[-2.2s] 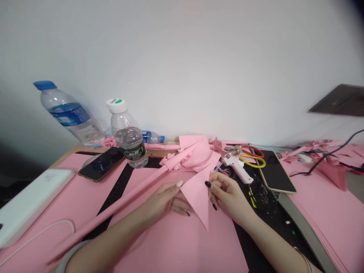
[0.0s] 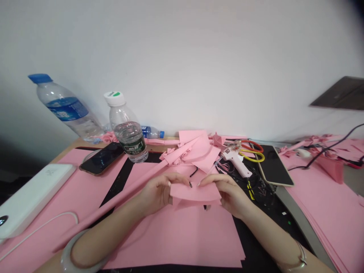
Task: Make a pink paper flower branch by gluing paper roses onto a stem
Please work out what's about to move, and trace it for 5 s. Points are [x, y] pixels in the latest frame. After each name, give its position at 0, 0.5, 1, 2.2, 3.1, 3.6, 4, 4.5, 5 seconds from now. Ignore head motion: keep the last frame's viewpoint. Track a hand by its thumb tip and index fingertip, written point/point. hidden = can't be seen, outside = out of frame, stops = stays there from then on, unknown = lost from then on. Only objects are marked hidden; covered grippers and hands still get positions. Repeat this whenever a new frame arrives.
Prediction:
small square of pink origami paper: [195, 195] [193, 188] [192, 188] [193, 188] [193, 187] [192, 188] [193, 194] [194, 207] [196, 202]
left hand: [176, 183]/[187, 186] [189, 189]/[191, 177] [188, 188]/[193, 179] [186, 188]/[193, 177] [186, 187]/[191, 177] [187, 189]/[191, 181] [188, 195]/[183, 201] [187, 205]/[176, 209] [188, 200]/[183, 208]
right hand: [211, 185]/[203, 186] [199, 187]/[195, 176] [199, 187]/[195, 176] [201, 186]/[195, 176] [202, 186]/[196, 175] [201, 187]/[197, 176] [201, 190]/[196, 188] [196, 197]/[199, 207] [201, 189]/[216, 195]

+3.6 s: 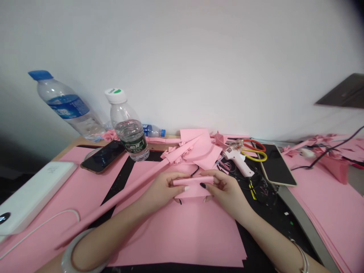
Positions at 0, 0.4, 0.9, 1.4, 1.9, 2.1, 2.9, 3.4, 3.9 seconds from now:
small square of pink origami paper: [193, 187] [194, 194] [196, 207] [197, 202] [196, 191] [194, 190] [194, 193] [197, 187] [196, 190]
left hand: [188, 188]/[193, 180] [189, 194]/[184, 201] [189, 204]/[177, 209] [189, 200]/[184, 207] [191, 191]/[186, 197] [190, 189]/[180, 197] [188, 184]/[180, 194] [184, 174]/[174, 190] [194, 207]/[197, 177]
right hand: [203, 186]/[198, 176] [203, 190]/[197, 188] [198, 197]/[201, 207] [203, 188]/[218, 195] [209, 174]/[216, 187] [202, 183]/[206, 190] [203, 187]/[204, 197] [208, 177]/[218, 191] [204, 178]/[200, 172]

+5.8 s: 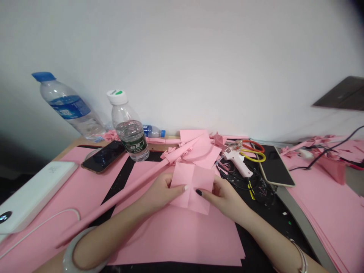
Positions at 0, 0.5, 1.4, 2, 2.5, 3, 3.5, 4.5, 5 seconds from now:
left hand: [193, 188]/[194, 186] [191, 187]/[197, 177] [184, 176]/[192, 176] [189, 184]/[192, 176] [187, 189]/[192, 178] [188, 187]/[192, 177] [190, 187]/[192, 178] [188, 187]/[192, 175] [186, 189]/[190, 176]
right hand: [198, 189]/[194, 185] [201, 183]/[200, 188] [201, 184]/[197, 175] [199, 186]/[195, 174] [199, 190]/[196, 176] [200, 190]/[194, 174] [201, 189]/[193, 175] [201, 191]/[194, 171] [200, 192]/[193, 174]

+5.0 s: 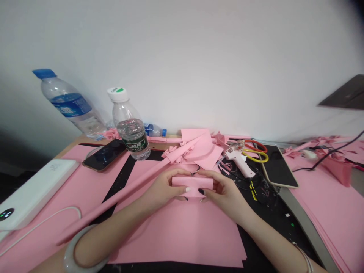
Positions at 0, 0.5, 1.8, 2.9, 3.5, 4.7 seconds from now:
small square of pink origami paper: [193, 186] [194, 189] [195, 193] [196, 189] [203, 185] [196, 184]
left hand: [187, 189]/[192, 175] [187, 192]/[193, 178] [190, 197]/[196, 181] [191, 185]/[179, 195] [184, 172]/[180, 177] [183, 177]/[190, 179]
right hand: [201, 192]/[195, 173] [202, 193]/[194, 182] [203, 179]/[217, 193] [201, 187]/[212, 201] [215, 169]/[220, 187] [201, 180]/[201, 183]

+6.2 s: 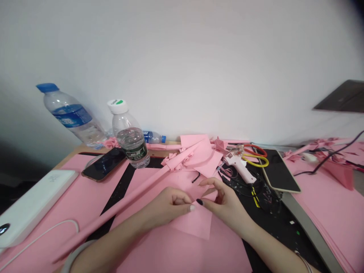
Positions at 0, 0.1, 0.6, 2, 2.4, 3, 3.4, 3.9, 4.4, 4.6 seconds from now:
small square of pink origami paper: [197, 216] [197, 217] [200, 214] [195, 190] [196, 187] [193, 185] [195, 191] [197, 202] [201, 225] [201, 223]
left hand: [196, 205]/[186, 212] [196, 205]/[182, 212] [196, 202]/[183, 212] [193, 191]/[192, 191] [192, 199]/[197, 184] [187, 187]/[187, 195] [183, 197]/[192, 189] [177, 191]/[198, 194] [188, 196]/[194, 209] [188, 195]/[191, 217]
right hand: [199, 199]/[198, 186] [197, 200]/[198, 190] [200, 193]/[205, 200] [197, 198]/[198, 193] [201, 194]/[196, 188] [207, 184]/[206, 192] [209, 186]/[203, 185] [220, 184]/[209, 192] [200, 198]/[199, 198] [201, 195]/[201, 196]

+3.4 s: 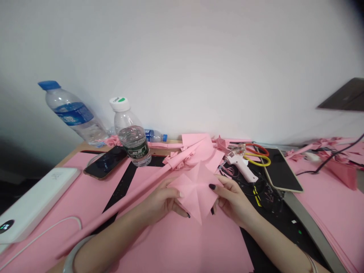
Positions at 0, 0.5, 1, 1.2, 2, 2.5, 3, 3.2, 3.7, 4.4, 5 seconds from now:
small square of pink origami paper: [197, 190] [199, 201] [202, 223] [203, 221] [200, 203] [200, 202] [194, 202] [193, 187] [198, 189] [198, 172] [198, 179]
left hand: [184, 195]/[193, 188] [178, 190]/[199, 192] [190, 195]/[195, 208] [190, 194]/[193, 215] [182, 181]/[180, 189] [184, 190]/[184, 204] [179, 183]/[172, 200] [177, 176]/[171, 188] [182, 181]/[186, 180] [182, 175]/[181, 172] [186, 185]/[187, 196]
right hand: [210, 185]/[204, 184] [222, 183]/[211, 190] [202, 197]/[201, 197] [203, 193]/[203, 195] [210, 184]/[207, 186] [215, 181]/[205, 186] [227, 172]/[219, 190] [226, 172]/[217, 174] [211, 180]/[210, 181] [218, 179]/[214, 175] [210, 179]/[212, 190]

